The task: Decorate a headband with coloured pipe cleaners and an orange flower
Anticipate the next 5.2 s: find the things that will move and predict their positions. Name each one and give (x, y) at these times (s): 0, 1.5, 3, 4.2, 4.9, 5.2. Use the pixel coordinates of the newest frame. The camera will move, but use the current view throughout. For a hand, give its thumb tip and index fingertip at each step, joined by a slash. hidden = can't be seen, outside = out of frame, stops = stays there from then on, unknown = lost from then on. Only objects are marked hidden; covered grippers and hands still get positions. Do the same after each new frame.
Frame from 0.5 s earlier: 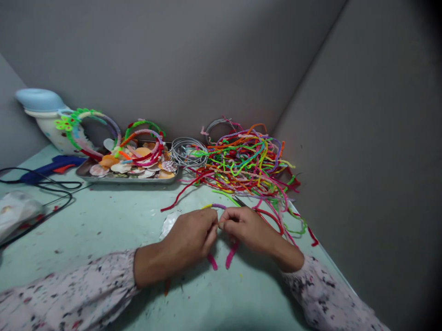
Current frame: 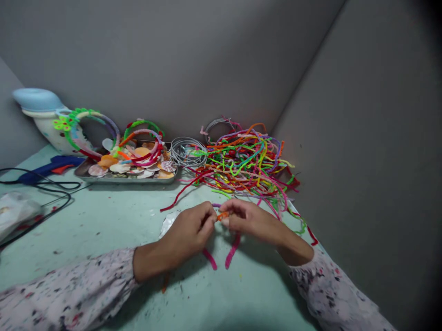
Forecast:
orange pipe cleaner: (222, 216) (218, 213) (209, 258) (211, 202) (226, 254) (226, 254)
left hand: (214, 219)/(213, 226) (214, 214)/(215, 223) (218, 215)/(216, 220) (214, 207)/(210, 209) (220, 215)/(218, 220) (219, 219)/(219, 220)
right hand: (224, 223)/(220, 217) (224, 214)/(225, 222) (220, 211)/(219, 212) (220, 214)/(218, 216) (222, 207)/(221, 211) (222, 208)/(222, 213)

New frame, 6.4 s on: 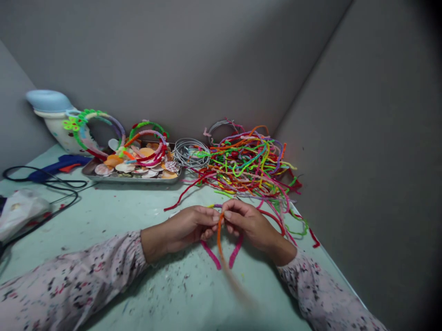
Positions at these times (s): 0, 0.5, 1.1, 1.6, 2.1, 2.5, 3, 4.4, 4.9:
orange pipe cleaner: (220, 251) (217, 258) (216, 258) (217, 259) (210, 257) (209, 257) (201, 260) (184, 257) (180, 265)

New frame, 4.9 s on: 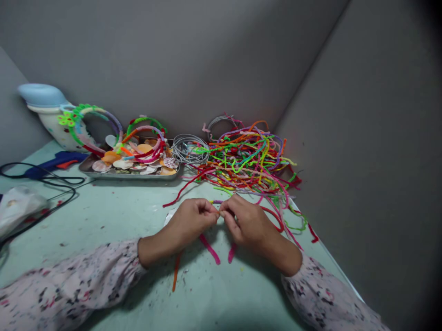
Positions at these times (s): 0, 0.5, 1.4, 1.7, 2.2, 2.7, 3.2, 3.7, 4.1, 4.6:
orange pipe cleaner: (179, 260) (222, 219) (221, 217) (222, 220) (222, 214) (221, 220) (219, 206) (190, 246) stops
left hand: (217, 216)/(217, 219) (212, 220)/(216, 222) (216, 221)/(217, 222) (214, 221)/(217, 223) (218, 219)/(219, 221) (216, 223)/(219, 226) (218, 210)/(217, 213) (219, 206)/(218, 214) stops
right hand: (226, 214)/(222, 216) (227, 216)/(228, 225) (229, 217)/(226, 221) (226, 217)/(228, 225) (228, 214)/(225, 213) (225, 216)/(225, 222) (221, 213)/(220, 211) (217, 217)/(219, 226) (218, 213)/(217, 218) (219, 212)/(219, 219)

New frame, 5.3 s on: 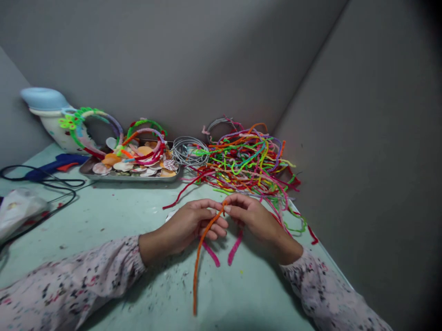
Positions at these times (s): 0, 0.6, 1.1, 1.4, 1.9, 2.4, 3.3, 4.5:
orange pipe cleaner: (200, 246) (214, 251) (226, 245) (228, 243) (230, 235) (225, 247) (190, 244) (196, 230)
left hand: (220, 214)/(225, 211) (224, 213)/(224, 206) (223, 210)/(223, 208) (222, 207)/(219, 208) (219, 206)/(214, 212) (218, 211)/(215, 216) (222, 211)/(217, 216) (226, 217)/(223, 221)
right hand: (224, 209)/(223, 207) (224, 210)/(221, 210) (224, 208)/(222, 207) (219, 214)/(218, 221) (222, 212)/(220, 214) (224, 223)/(212, 221) (220, 223)/(220, 222) (230, 225)/(229, 223)

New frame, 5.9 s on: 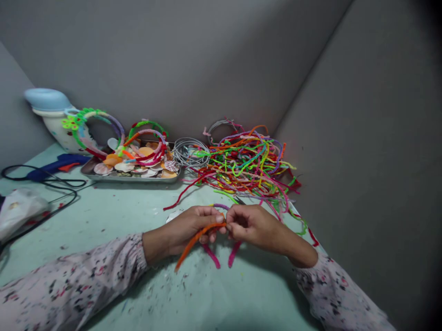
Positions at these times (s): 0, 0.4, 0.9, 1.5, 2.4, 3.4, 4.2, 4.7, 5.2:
orange pipe cleaner: (199, 235) (204, 255) (209, 251) (207, 245) (207, 246) (217, 217) (198, 243) (198, 244) (217, 219)
left hand: (226, 218)/(223, 224) (225, 223)/(223, 225) (226, 219)/(223, 221) (222, 219)/(218, 222) (220, 219)/(217, 225) (218, 220)/(216, 225) (214, 228)/(209, 231) (213, 229)/(208, 233) (213, 222)/(214, 226)
right hand: (230, 228)/(230, 230) (232, 227)/(230, 229) (231, 217)/(230, 221) (225, 215)/(224, 216) (224, 214)/(222, 218) (224, 217)/(227, 227) (230, 226)/(219, 227) (229, 228)/(223, 231) (225, 223)/(222, 229)

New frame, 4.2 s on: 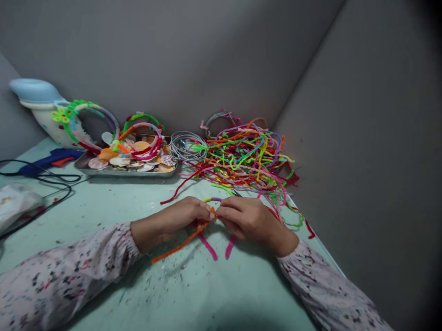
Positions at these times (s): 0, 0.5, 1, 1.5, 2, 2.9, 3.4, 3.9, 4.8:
orange pipe cleaner: (195, 234) (195, 235) (214, 211) (217, 208) (201, 231) (215, 208) (214, 215) (215, 207) (214, 205)
left hand: (211, 220)/(206, 223) (210, 220)/(205, 224) (210, 214)/(211, 218) (213, 211)/(212, 217) (218, 215)/(208, 221) (215, 209)/(210, 215) (213, 220)/(209, 224) (219, 213)/(215, 218) (218, 209)/(214, 217)
right hand: (227, 218)/(216, 219) (226, 219)/(220, 223) (222, 215)/(219, 220) (222, 214)/(219, 213) (224, 214)/(219, 213) (223, 210)/(222, 213) (223, 212)/(222, 219) (223, 206)/(220, 210) (220, 203)/(218, 208)

